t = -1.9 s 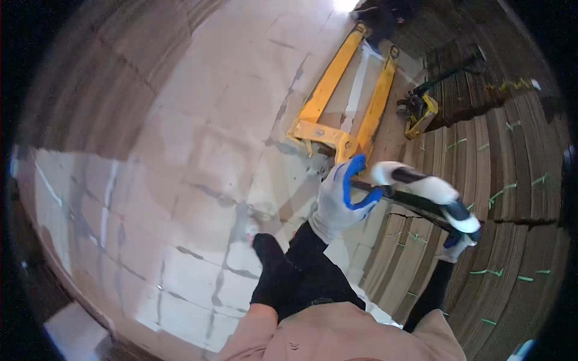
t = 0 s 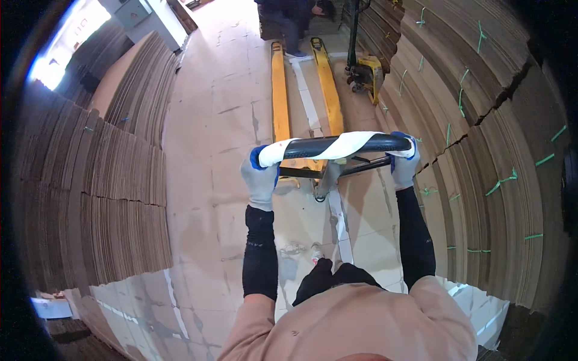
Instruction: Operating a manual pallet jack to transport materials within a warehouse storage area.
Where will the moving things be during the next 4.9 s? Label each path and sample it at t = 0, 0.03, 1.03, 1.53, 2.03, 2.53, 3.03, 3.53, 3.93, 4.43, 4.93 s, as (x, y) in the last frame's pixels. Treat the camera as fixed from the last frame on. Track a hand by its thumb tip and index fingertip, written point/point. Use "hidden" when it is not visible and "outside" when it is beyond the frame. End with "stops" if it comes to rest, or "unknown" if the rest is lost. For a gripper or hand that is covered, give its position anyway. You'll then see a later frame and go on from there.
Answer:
yellow pallet jack with white-taped black handle: (316, 162) (317, 160) (323, 99) (318, 89) (326, 90) (323, 85) (319, 82) (319, 82) (319, 89) (324, 103) (317, 111)
left hand: (277, 156)/(268, 150) (276, 152)/(267, 146) (272, 115)/(265, 114) (275, 108)/(269, 107) (270, 107)/(267, 107) (271, 103)/(266, 102) (272, 101)/(269, 101) (272, 105)/(266, 106) (272, 108)/(263, 107) (272, 106)/(269, 106) (273, 106)/(268, 106)
right hand: (394, 144)/(397, 136) (394, 142)/(397, 134) (382, 105)/(386, 104) (378, 92)/(380, 87) (374, 91)/(378, 86) (374, 86)/(376, 81) stops

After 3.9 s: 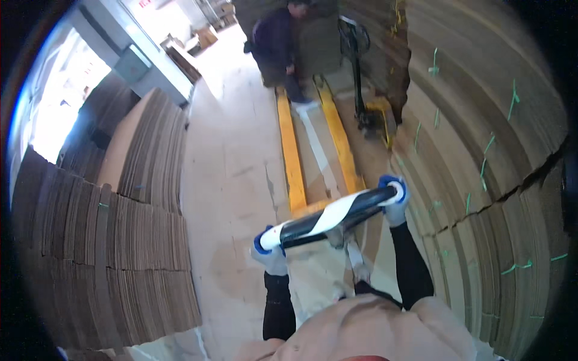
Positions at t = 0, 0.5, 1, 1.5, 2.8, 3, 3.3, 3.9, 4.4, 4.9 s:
yellow pallet jack with white-taped black handle: (323, 206) (328, 210) (326, 214) (326, 214) (328, 215) (330, 217) (323, 214) (305, 219) (309, 217) (323, 222)
left hand: (275, 234)/(266, 232) (275, 231)/(271, 231) (276, 230)/(270, 230) (276, 232)/(269, 231) (267, 231)/(263, 229) (273, 236)/(267, 234) (289, 257)/(281, 250) (297, 259)/(288, 250) (297, 256)/(288, 247) (291, 252)/(279, 242)
right hand: (382, 188)/(385, 183) (381, 190)/(385, 182) (384, 186)/(386, 179) (381, 186)/(386, 178) (381, 190)/(383, 180) (383, 193)/(386, 183) (401, 201)/(404, 191) (421, 191)/(419, 182) (412, 192)/(413, 182) (396, 186)/(399, 175)

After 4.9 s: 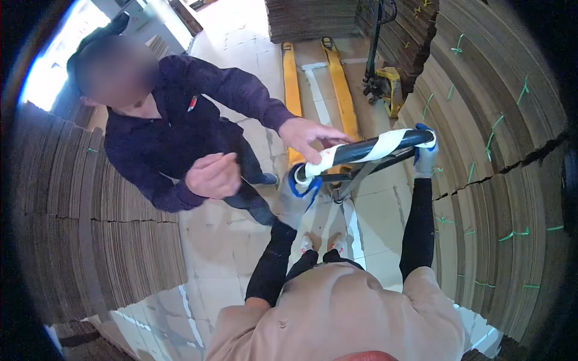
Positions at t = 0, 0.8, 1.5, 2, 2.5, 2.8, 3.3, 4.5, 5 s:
yellow pallet jack with white-taped black handle: (331, 170) (282, 172) stops
left hand: (315, 184)/(303, 173) (247, 310)/(248, 314) (212, 322)/(215, 325) (166, 286)/(168, 288) (158, 245)/(160, 248) (156, 225)/(157, 228) (148, 178)/(148, 182) (167, 87)/(166, 90) (167, 69)/(168, 72)
right hand: (419, 135)/(423, 126) (347, 272)/(348, 270) (245, 279)/(247, 281) (214, 262)/(216, 263) (205, 255)/(206, 256) (206, 248)/(207, 250) (191, 175)/(193, 177) (212, 75)/(213, 77) (203, 39)/(203, 41)

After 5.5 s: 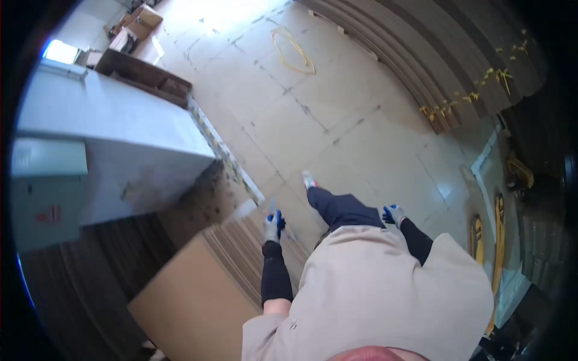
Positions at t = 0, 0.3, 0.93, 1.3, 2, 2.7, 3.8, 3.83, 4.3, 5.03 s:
left hand: (277, 213)/(279, 216) (225, 180)/(228, 184) (184, 102)/(185, 107) (175, 69)/(175, 73) (178, 26)/(178, 30) outside outside outside outside outside
right hand: (385, 205)/(385, 207) (315, 136)/(317, 139) (255, 88)/(257, 92) (235, 63)/(236, 65) (220, 30)/(218, 32) (217, 7)/(216, 8) (182, 16)/(183, 17) (182, 16)/(183, 17) (173, 20)/(173, 20) (176, 10)/(177, 11)

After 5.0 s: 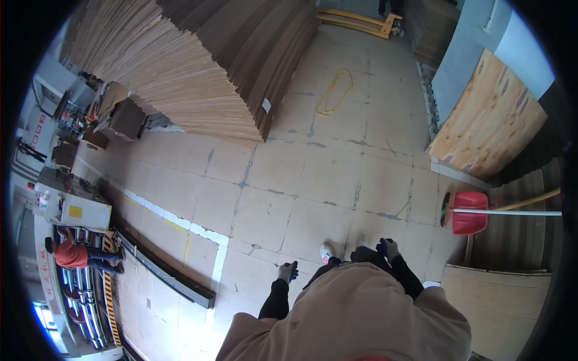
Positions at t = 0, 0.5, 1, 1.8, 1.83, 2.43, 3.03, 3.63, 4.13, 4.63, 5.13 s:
left hand: (296, 261)/(295, 266) (302, 253)/(301, 259) (315, 247)/(313, 252) (318, 249)/(316, 255) (318, 249)/(317, 254) (322, 248)/(320, 253) (318, 246)/(317, 256) (310, 269)/(310, 278) (320, 248)/(317, 254) (337, 213)/(332, 219) (353, 154)/(349, 159)
right hand: (382, 238)/(380, 239) (377, 242)/(376, 243) (384, 238)/(382, 240) (379, 239)/(378, 241) (380, 239)/(379, 241) (386, 241)/(384, 243) (385, 228)/(385, 230) (379, 222)/(377, 225) (399, 236)/(398, 239) (411, 218)/(409, 221) (422, 167)/(420, 169)

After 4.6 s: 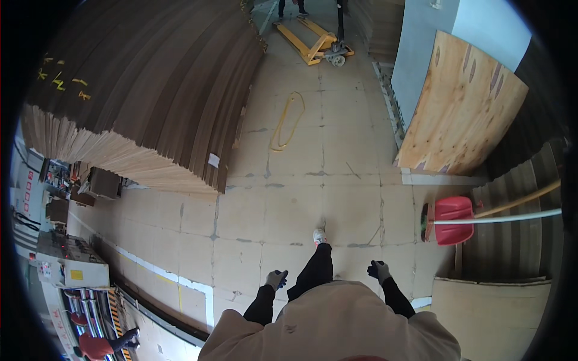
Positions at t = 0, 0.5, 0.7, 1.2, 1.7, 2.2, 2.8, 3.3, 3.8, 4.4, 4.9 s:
left hand: (288, 271)/(285, 277) (296, 207)/(293, 213) (294, 188)/(292, 194) (307, 230)/(308, 238) (305, 225)/(307, 233) (306, 308)/(306, 313) (314, 323)/(314, 327) (306, 351)/(307, 353) outside outside outside
right hand: (373, 261)/(372, 263) (380, 203)/(379, 204) (379, 190)/(377, 192) (381, 166)/(381, 169) (380, 177)/(379, 179) (395, 250)/(394, 251) (382, 261)/(380, 262) (381, 293)/(380, 293) (383, 341)/(384, 339) (385, 351)/(384, 349) outside

